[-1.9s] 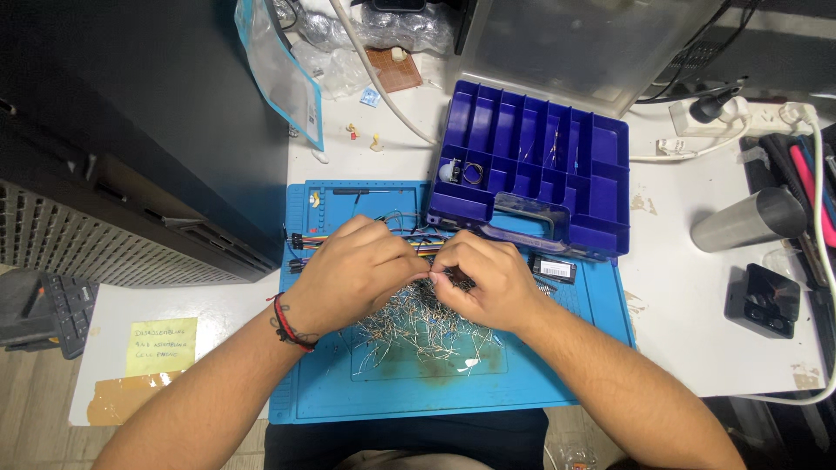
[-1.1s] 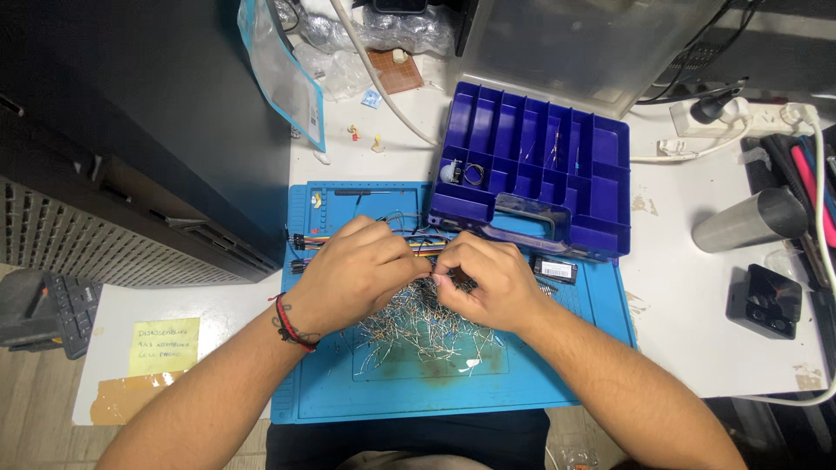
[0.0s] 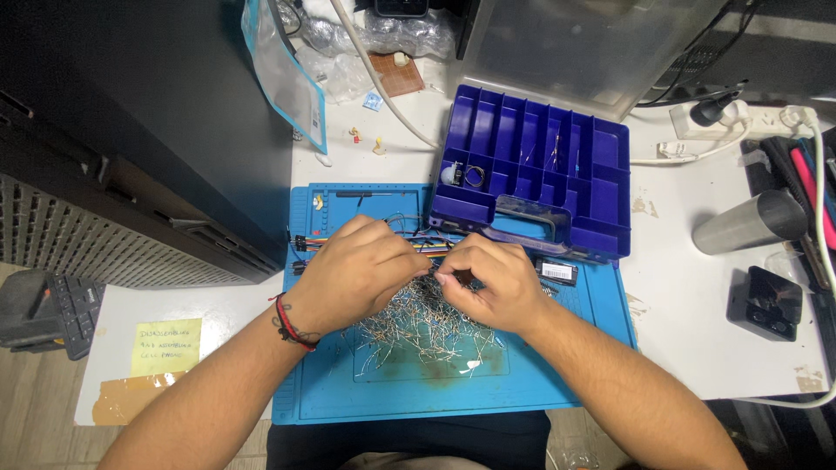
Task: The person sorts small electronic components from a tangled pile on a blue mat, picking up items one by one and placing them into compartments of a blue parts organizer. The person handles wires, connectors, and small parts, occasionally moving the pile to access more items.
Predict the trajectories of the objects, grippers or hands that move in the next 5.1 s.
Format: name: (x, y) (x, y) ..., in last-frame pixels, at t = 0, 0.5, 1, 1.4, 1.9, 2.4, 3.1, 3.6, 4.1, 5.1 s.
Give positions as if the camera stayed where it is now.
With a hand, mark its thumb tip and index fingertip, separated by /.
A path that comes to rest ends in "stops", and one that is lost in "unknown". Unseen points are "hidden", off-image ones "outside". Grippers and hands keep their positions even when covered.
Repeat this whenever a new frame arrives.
small resistor with wire leads: (435, 272) (435, 269) (432, 271) (442, 254) (550, 144) (527, 152) stops
left hand: (423, 269)/(425, 268) (416, 266)/(423, 265) (422, 271)/(424, 267) (420, 261)/(420, 255) (412, 252)/(414, 241) (414, 303)/(429, 278) (432, 306)/(430, 284) (434, 297)/(430, 287) (432, 281)/(427, 275) (427, 271)/(435, 266)
right hand: (436, 270)/(440, 274) (438, 267)/(442, 271) (435, 270)/(434, 271) (448, 259)/(451, 259) (556, 147)/(565, 149) (502, 200)/(502, 184) (449, 267)/(456, 269) (449, 268)/(456, 270) (445, 287)/(446, 270) (440, 266)/(441, 265)

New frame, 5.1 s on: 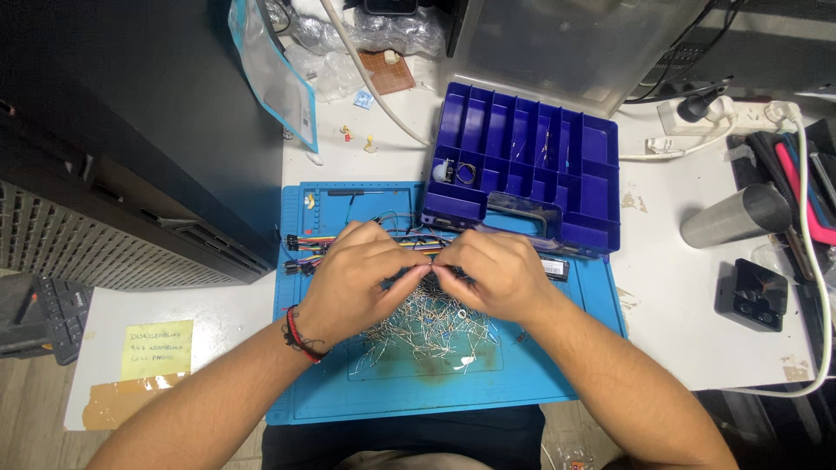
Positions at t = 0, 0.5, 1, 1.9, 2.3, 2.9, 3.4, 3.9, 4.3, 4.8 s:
right hand: (432, 264)/(434, 262) (434, 269)/(447, 275) (435, 268)/(440, 268) stops

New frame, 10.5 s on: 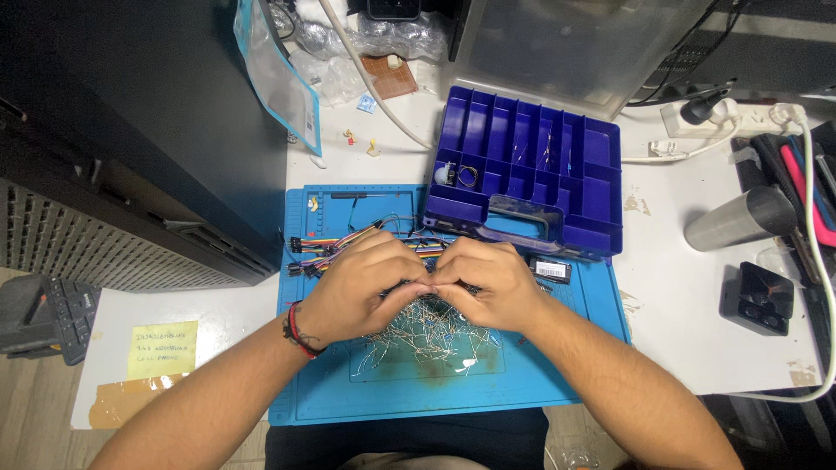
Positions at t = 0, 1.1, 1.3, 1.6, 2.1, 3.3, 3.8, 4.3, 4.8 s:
small resistor with wire leads: (431, 286) (433, 269) (432, 268) (433, 267) (429, 268) (425, 256) (426, 263) (426, 269) (425, 270)
left hand: (429, 286)/(429, 283) (426, 272)/(432, 269) (423, 268)/(429, 265) (426, 270)/(430, 265) (420, 268)/(424, 265) (413, 258)/(417, 256) (416, 262)/(420, 259) stops
right hand: (428, 280)/(431, 287) (435, 265)/(433, 261) (435, 266)/(433, 264) (438, 262)/(436, 266) (436, 260)/(435, 263) (434, 255)/(434, 250) (430, 259)/(434, 260) (426, 268)/(432, 269) (426, 267)/(427, 270)

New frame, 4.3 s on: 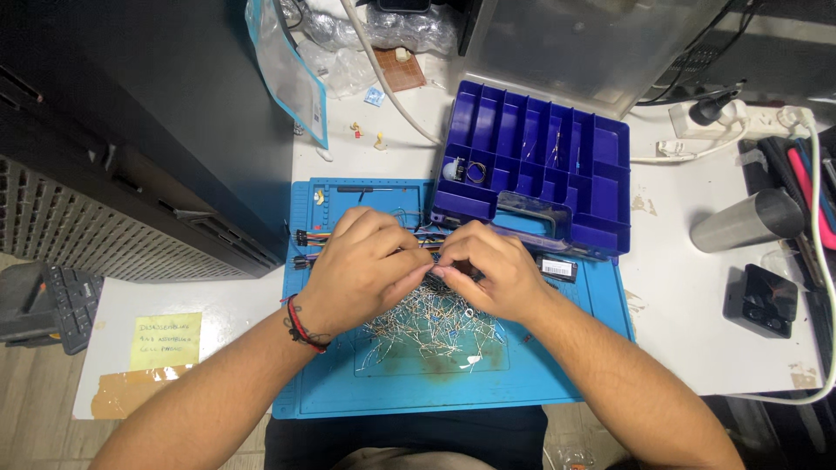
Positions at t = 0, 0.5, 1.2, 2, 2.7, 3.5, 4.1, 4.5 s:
small resistor with wire leads: (435, 265) (435, 266) (435, 267) (438, 268) (434, 268) (555, 143) hidden hidden
left hand: (426, 264)/(426, 260) (427, 261)/(429, 259) (426, 264)/(434, 262) (428, 267)/(435, 264) (430, 269)/(438, 265) (421, 250)/(427, 238) (420, 251)/(427, 241) (424, 301)/(437, 281)
right hand: (436, 264)/(441, 265) (436, 263)/(437, 266) (436, 267)/(440, 266) (439, 267)/(439, 263) (430, 285)/(434, 234) (535, 170)/(577, 114) (544, 151)/(591, 147) (473, 260)/(502, 247)

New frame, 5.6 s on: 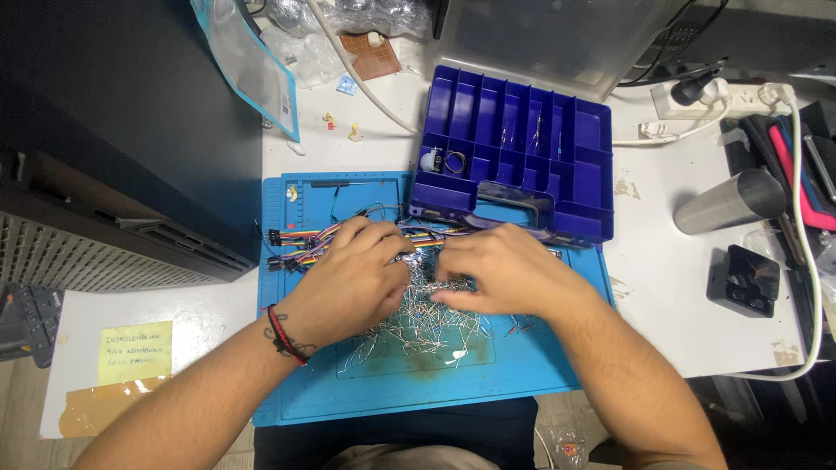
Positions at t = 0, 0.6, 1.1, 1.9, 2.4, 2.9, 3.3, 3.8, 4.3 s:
small resistor with wire leads: hidden hidden (424, 274) (413, 263) stops
left hand: (403, 283)/(402, 278) (399, 286)/(404, 277) (413, 297)/(413, 272) (408, 268)/(402, 271) (410, 271)/(412, 266) (407, 260)/(411, 257) (405, 258)/(409, 253) (408, 265)/(414, 264) (408, 262)/(415, 259)
right hand: (434, 296)/(449, 283) (438, 289)/(437, 282) (432, 282)/(443, 282) (426, 267)/(421, 252) (425, 262)/(425, 261) (425, 256)/(428, 260) (421, 256)/(419, 254) (425, 259)/(422, 266) (423, 257)/(421, 259)

